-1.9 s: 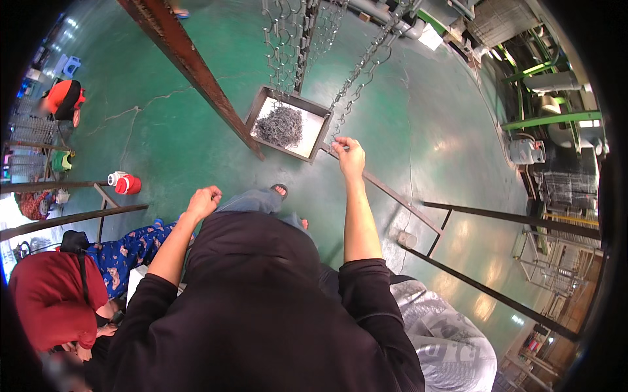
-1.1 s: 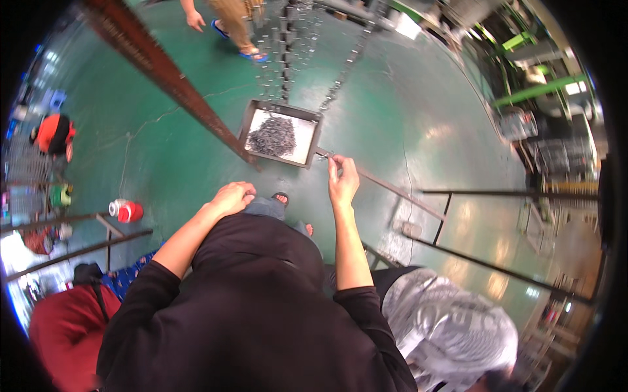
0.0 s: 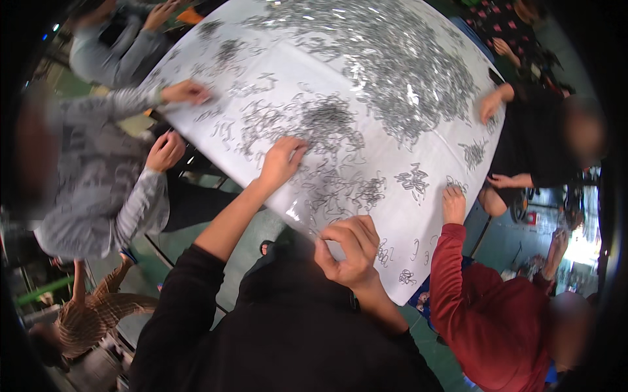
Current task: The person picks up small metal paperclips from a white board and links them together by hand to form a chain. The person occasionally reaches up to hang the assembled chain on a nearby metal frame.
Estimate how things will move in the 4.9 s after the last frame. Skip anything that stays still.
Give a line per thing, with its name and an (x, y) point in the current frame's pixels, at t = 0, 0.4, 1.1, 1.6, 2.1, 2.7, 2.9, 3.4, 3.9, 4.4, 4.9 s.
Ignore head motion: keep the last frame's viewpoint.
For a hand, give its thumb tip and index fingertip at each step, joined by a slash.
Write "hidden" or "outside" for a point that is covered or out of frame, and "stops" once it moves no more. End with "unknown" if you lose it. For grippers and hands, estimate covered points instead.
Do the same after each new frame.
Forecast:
metal chain of links and hooks: (310, 231) (371, 217) (292, 218) (278, 201) (269, 138) (267, 120) (264, 117) (275, 121) (331, 148) (382, 157) (389, 158)
small flat metal link: hidden hidden (294, 203) (279, 195) (269, 137) (266, 119) (263, 117) (275, 121) hidden hidden hidden
curved wire hook: hidden hidden hidden hidden hidden hidden hidden (316, 122) (344, 143) (390, 158) (404, 157)
left hand: (302, 150)/(305, 145) (365, 115)/(358, 108) (290, 207)/(293, 200) (274, 197)/(276, 189) (267, 141)/(266, 131) (264, 125)/(263, 114) (261, 121)/(259, 111) (271, 126)/(270, 117) (322, 150)/(330, 138) (359, 125)/(365, 117) (369, 124)/(372, 121)
right hand: (320, 237)/(325, 236) (370, 227)/(378, 226) (292, 227)/(296, 230) (276, 208)/(281, 207) (328, 116)/(331, 107) (325, 121)/(327, 113) (308, 114)/(312, 113) (315, 121)/(316, 125) (347, 151)/(360, 148) (394, 163)/(408, 172) (398, 163)/(412, 169)

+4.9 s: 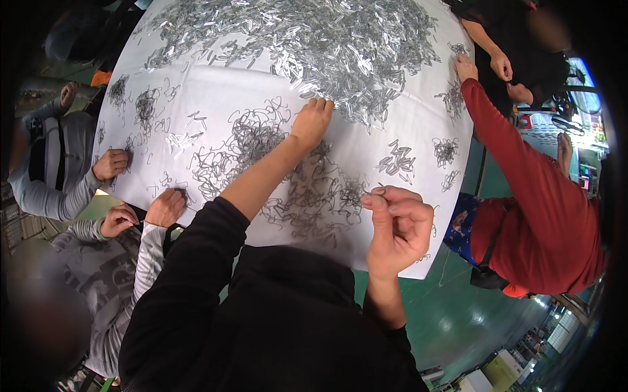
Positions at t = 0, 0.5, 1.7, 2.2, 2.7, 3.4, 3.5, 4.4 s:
metal chain of links and hooks: (357, 198) (303, 231) (242, 206) (259, 190) (287, 236) (342, 195) (341, 198) (295, 151)
curved wire hook: (375, 190) (306, 230) hidden hidden hidden hidden hidden hidden
small flat metal link: hidden (304, 199) (241, 205) (258, 188) hidden hidden hidden hidden
curved wire hook: hidden hidden (303, 117) (286, 172) (304, 223) (375, 196) (374, 200) hidden
left hand: (327, 113)/(328, 108) (295, 208)/(297, 197) (239, 208)/(232, 193) (252, 199)/(250, 188) (272, 190)/(270, 173) (281, 115)/(282, 111) (281, 113)/(282, 107) (281, 145)/(287, 120)
right hand: (370, 199)/(389, 206) (307, 234)/(319, 242) (307, 120)/(312, 118) (289, 186)/(302, 176) (308, 230)/(336, 232) (357, 211)/(390, 219) (354, 211)/(386, 219) (343, 152)/(356, 142)

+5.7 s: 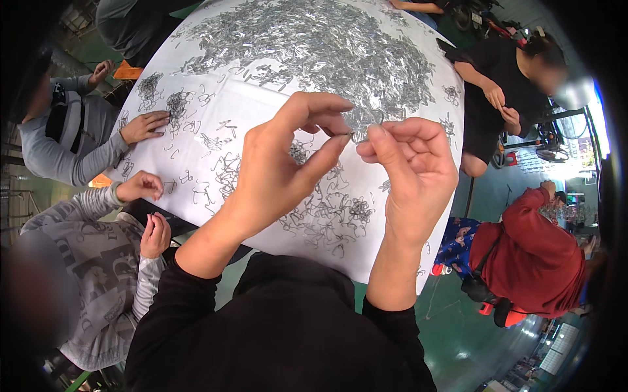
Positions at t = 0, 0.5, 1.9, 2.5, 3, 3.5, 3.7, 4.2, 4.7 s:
metal chain of links and hooks: (351, 140) (415, 168) (279, 334) (275, 308) (266, 272) (263, 265) (262, 268) (276, 289) (288, 296)
curved wire hook: (362, 137) (454, 173) hidden hidden hidden hidden hidden hidden hidden
small flat metal link: hidden (328, 112) (280, 328) (275, 308) hidden hidden hidden hidden hidden
curved wire hook: hidden hidden hidden hidden hidden hidden (296, 124) (285, 283) (291, 301)
left hand: (337, 140)/(340, 102) (329, 115)/(328, 110) (276, 332)/(276, 327) (272, 310)/(272, 308) (274, 291)/(272, 288) (273, 286)/(270, 282) (273, 285)/(270, 282) (272, 291)/(273, 287) (281, 290)/(282, 280)
right hand: (372, 126)/(391, 118) (476, 174)/(509, 191) (280, 333)/(292, 343) (293, 293)/(300, 293) (278, 164)/(277, 156) (297, 124)/(300, 123) (296, 126)/(299, 121) (290, 276)/(298, 267) (296, 301)/(305, 304)

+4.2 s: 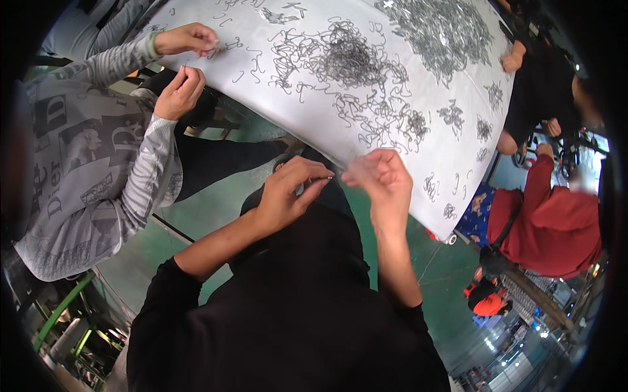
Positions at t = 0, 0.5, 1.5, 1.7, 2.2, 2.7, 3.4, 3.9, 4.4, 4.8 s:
metal chain of links and hooks: (329, 178) (343, 191) (365, 177) (361, 177) (342, 187) (335, 161) (334, 168) (348, 193) (359, 178) (363, 175)
curved wire hook: (345, 171) (347, 196) hidden hidden hidden hidden hidden hidden hidden hidden
small flat metal link: hidden hidden (408, 91) (371, 148) (347, 176) (342, 178) (345, 184) hidden hidden hidden
curved wire hook: hidden hidden hidden hidden hidden hidden (395, 108) (360, 195) hidden hidden
left hand: (321, 182)/(328, 174) (333, 184)/(343, 166) (404, 96)/(402, 92) (366, 153)/(366, 146) (341, 178)/(343, 173) (335, 184)/(340, 176) (340, 185)/(344, 177) (341, 195)/(351, 184) (399, 93)/(405, 86) (419, 73)/(421, 69)
right hand: (355, 161)/(365, 154) (351, 199)/(364, 204) (357, 194)/(371, 199) (357, 189)/(369, 197) (343, 189)/(352, 196) (389, 84)/(390, 87) (396, 106)/(399, 103) (366, 198)/(381, 194) (354, 200)/(369, 201) (356, 206)/(362, 200)

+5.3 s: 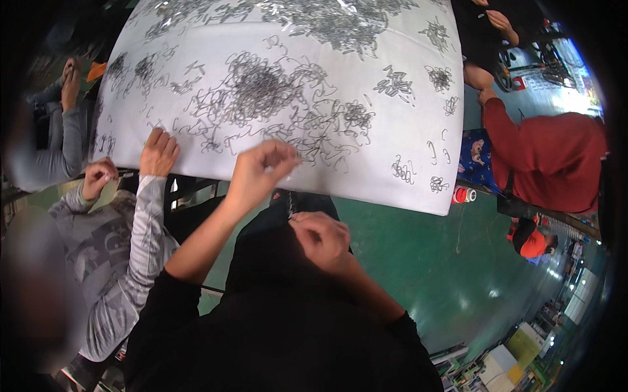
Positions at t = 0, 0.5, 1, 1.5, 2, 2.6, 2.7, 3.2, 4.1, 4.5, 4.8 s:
metal chain of links and hooks: (291, 206) (284, 224) (274, 218) (257, 194) (253, 197) (282, 221) (286, 220) (288, 204) (282, 201) (271, 206) (267, 210)
small flat metal link: (297, 159) (282, 214) (277, 221) hidden hidden hidden hidden hidden hidden hidden hidden
curved wire hook: hidden hidden hidden (254, 56) (274, 68) (288, 222) (291, 218) hidden hidden hidden hidden
left hand: (296, 158)/(294, 153) (276, 222)/(275, 214) (275, 224)/(271, 217) (279, 219)/(271, 211) (273, 220)/(267, 212) (277, 223)/(277, 214) (279, 223)/(280, 213) (304, 72)/(303, 66) (297, 63)/(295, 61) (304, 58)/(301, 55) (300, 56)/(297, 51)
right hand: (291, 223)/(302, 222) (285, 227)/(294, 229) (297, 154)/(301, 147) (254, 55)/(256, 52) (273, 67)/(274, 65) (292, 221)/(292, 220) (294, 218)/(295, 217) (298, 226)/(301, 221) (281, 224)/(285, 218) (272, 229)/(277, 225) (266, 231)/(270, 226)

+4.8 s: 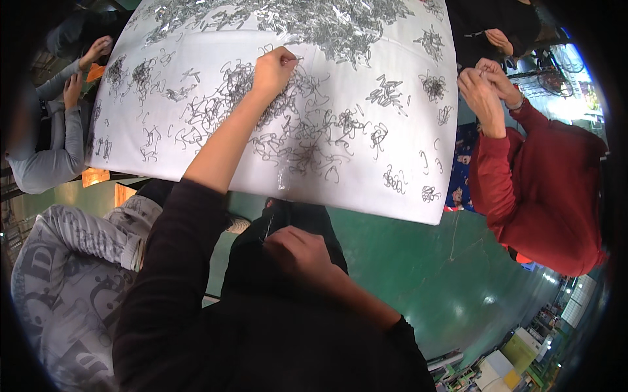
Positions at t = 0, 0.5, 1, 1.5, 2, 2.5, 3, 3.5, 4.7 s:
metal chain of links and hooks: (269, 225) (268, 227) (263, 224) (250, 212) (243, 204) (248, 210) (255, 213) (278, 222) (303, 217)
small flat metal link: (296, 60) (267, 217) (261, 224) hidden hidden hidden hidden hidden hidden
curved wire hook: hidden hidden hidden hidden hidden hidden (220, 94) (284, 224) hidden
left hand: (295, 66)/(291, 61) (262, 221)/(260, 214) (260, 231)/(256, 223) (261, 234)/(256, 228) (260, 227)/(254, 221) (266, 230)/(258, 223) (273, 232)/(266, 226) (273, 228)/(270, 222) (297, 57)/(297, 53)
right hand: (269, 244)/(273, 240) (270, 233)/(274, 231) (272, 231)/(275, 224) (261, 89)/(264, 86) (254, 64)/(259, 60) (253, 61)/(254, 58) (218, 96)/(222, 90) (288, 219)/(299, 203) (308, 232)/(321, 237)

